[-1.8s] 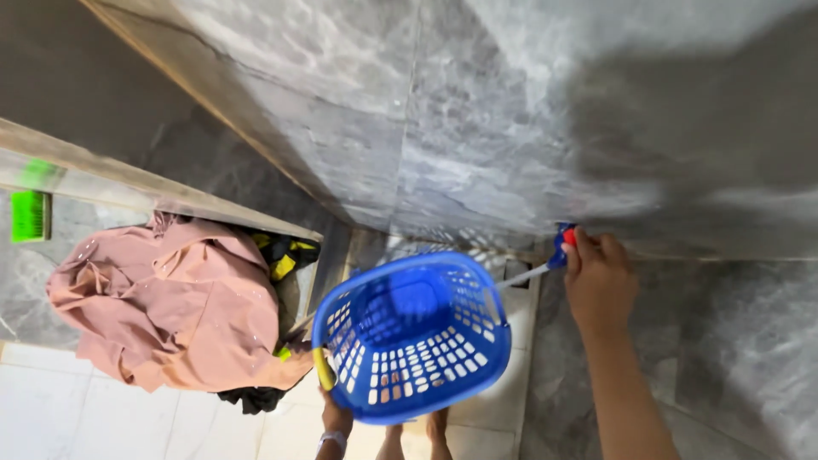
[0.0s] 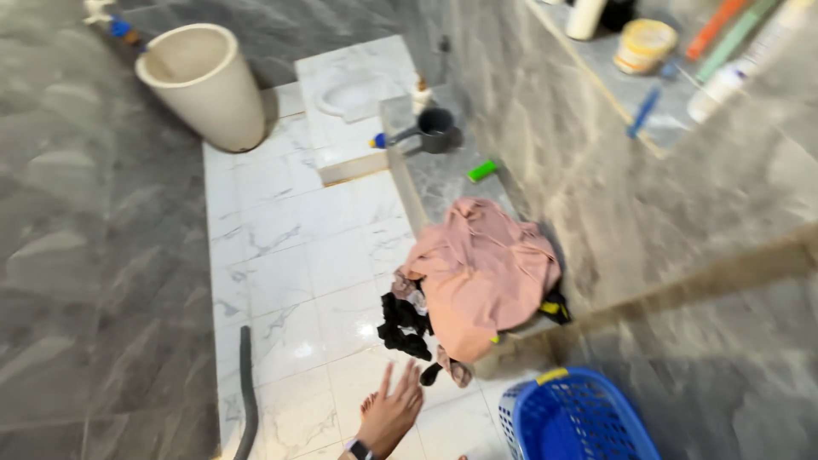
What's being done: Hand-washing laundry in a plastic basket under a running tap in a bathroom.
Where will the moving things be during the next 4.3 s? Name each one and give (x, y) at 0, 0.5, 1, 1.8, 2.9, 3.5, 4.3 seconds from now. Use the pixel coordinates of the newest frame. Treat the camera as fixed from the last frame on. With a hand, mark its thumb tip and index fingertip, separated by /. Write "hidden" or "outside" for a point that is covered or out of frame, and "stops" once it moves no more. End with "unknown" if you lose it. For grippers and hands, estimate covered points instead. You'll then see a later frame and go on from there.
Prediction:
bundle of mostly dark socks and small clothes: (405, 322) (405, 322) (405, 322) (429, 327) (409, 336) (410, 359) (452, 389)
left hand: (408, 405)/(413, 388) (443, 340)/(448, 318) (380, 404)/(378, 391) (393, 402)/(391, 388) (383, 418)/(381, 413) stops

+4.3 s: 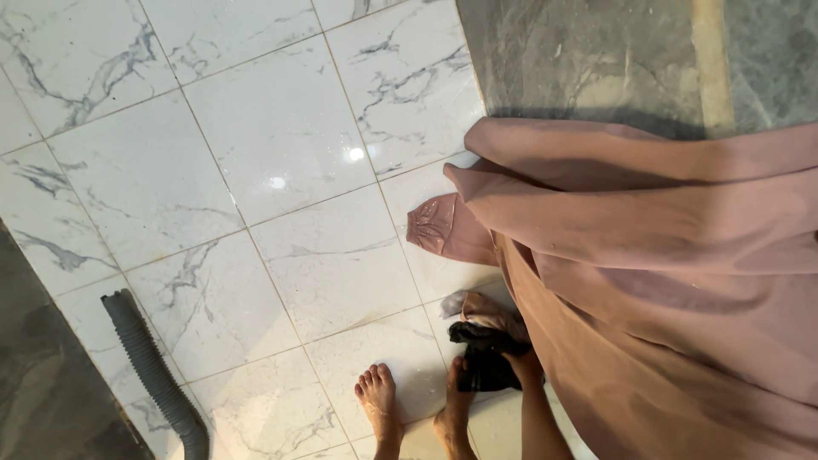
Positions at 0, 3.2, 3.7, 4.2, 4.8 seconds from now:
bundle of mostly dark socks and small clothes: (486, 342) outside stops
right hand: (496, 350)/(528, 325) outside outside outside outside

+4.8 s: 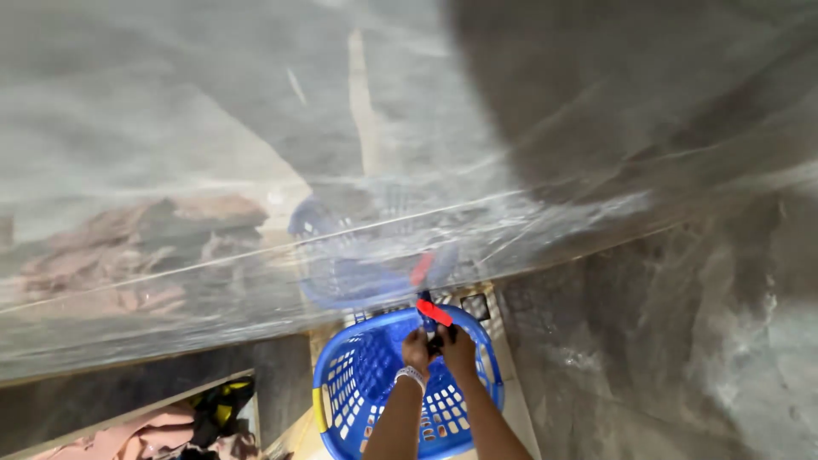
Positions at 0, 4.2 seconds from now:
black sock: (437, 340) (500, 325)
left hand: (426, 325)/(435, 324) (384, 438)/(389, 435)
right hand: (438, 324)/(444, 331) (499, 319)/(495, 332)

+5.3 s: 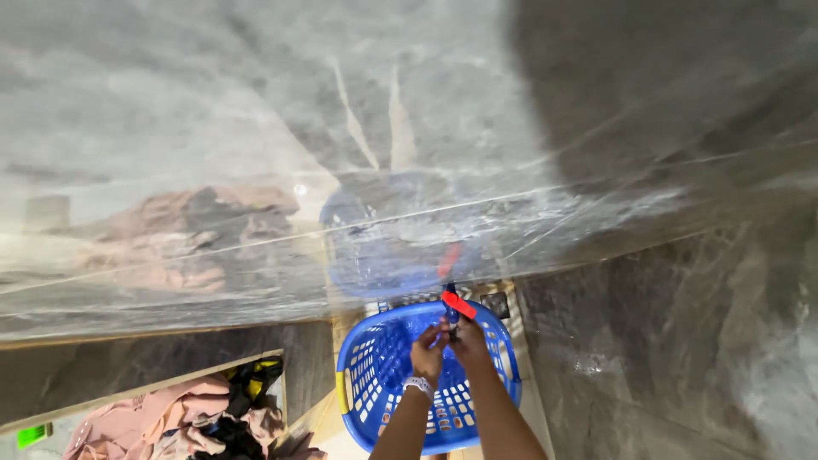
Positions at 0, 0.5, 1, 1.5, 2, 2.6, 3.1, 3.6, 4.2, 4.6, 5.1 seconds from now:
black sock: (452, 332) (575, 303) (513, 380) (456, 358) (418, 343) stops
pale pink patterned sock: hidden (190, 434) (190, 434) (190, 434) (184, 428) outside (369, 398) (458, 328) (456, 335) (452, 338) (450, 331)
left hand: (446, 335)/(439, 324) (356, 425)/(355, 413) outside (244, 456)/(242, 449) (204, 418)/(208, 425) (287, 446)/(293, 426) (358, 398)/(364, 398) (381, 435)/(383, 430) (452, 335)/(453, 327) (457, 325)/(462, 325) (439, 341)/(437, 342)
right hand: (461, 307)/(452, 313) (561, 293)/(561, 306) (501, 364)/(503, 366) (453, 365)/(465, 359) (445, 426)/(445, 411) (351, 388)/(333, 391) (430, 364)/(424, 343) (466, 323)/(467, 319) (476, 322)/(471, 325) (467, 327)/(467, 332) (484, 323)/(479, 328)

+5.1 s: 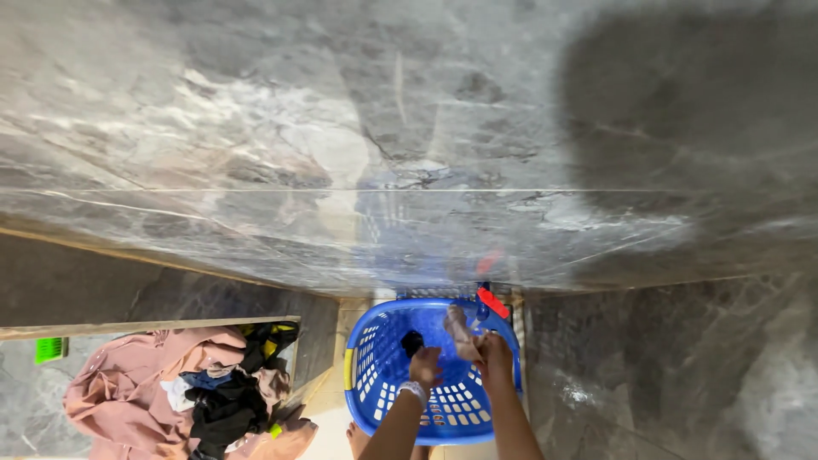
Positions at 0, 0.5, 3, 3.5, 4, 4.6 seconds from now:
pale pink patterned sock: (463, 335) (466, 348) (476, 330) (475, 326) (481, 325) (498, 381)
left hand: (440, 344)/(437, 344) (468, 349)/(470, 338) unknown
right hand: (488, 334)/(483, 338) (475, 336)/(479, 332) (482, 308)/(479, 311) (476, 312)/(475, 313) (474, 325)/(474, 315) (493, 359)/(493, 366)

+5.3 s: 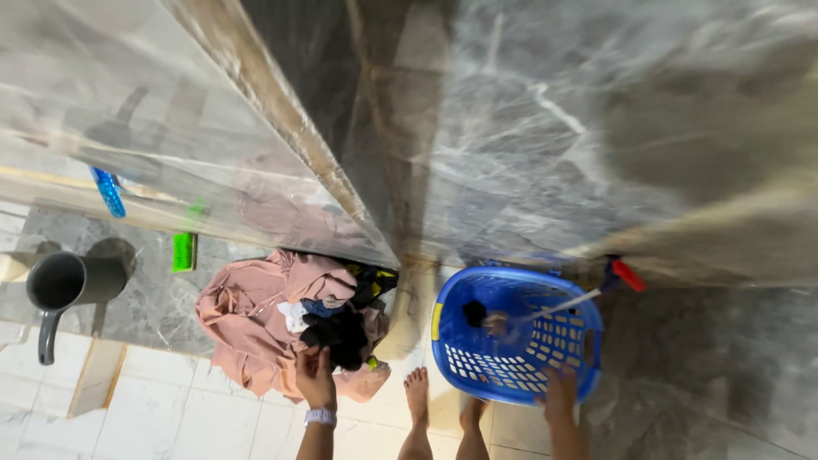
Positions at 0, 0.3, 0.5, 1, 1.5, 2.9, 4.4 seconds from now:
black sock: (340, 340) (416, 374) (493, 409) (602, 410) (661, 417) (527, 311) (541, 318)
left hand: (325, 350)/(319, 350) (406, 381)/(403, 371) (488, 405)/(485, 387) (525, 419)/(518, 397) (550, 406)/(531, 395) unknown
right hand: (544, 369)/(561, 359) (493, 383)/(490, 366) (504, 376)/(499, 371) (685, 422)/(677, 414) (779, 436)/(784, 407) (558, 319)/(562, 316) (557, 319)/(568, 307)

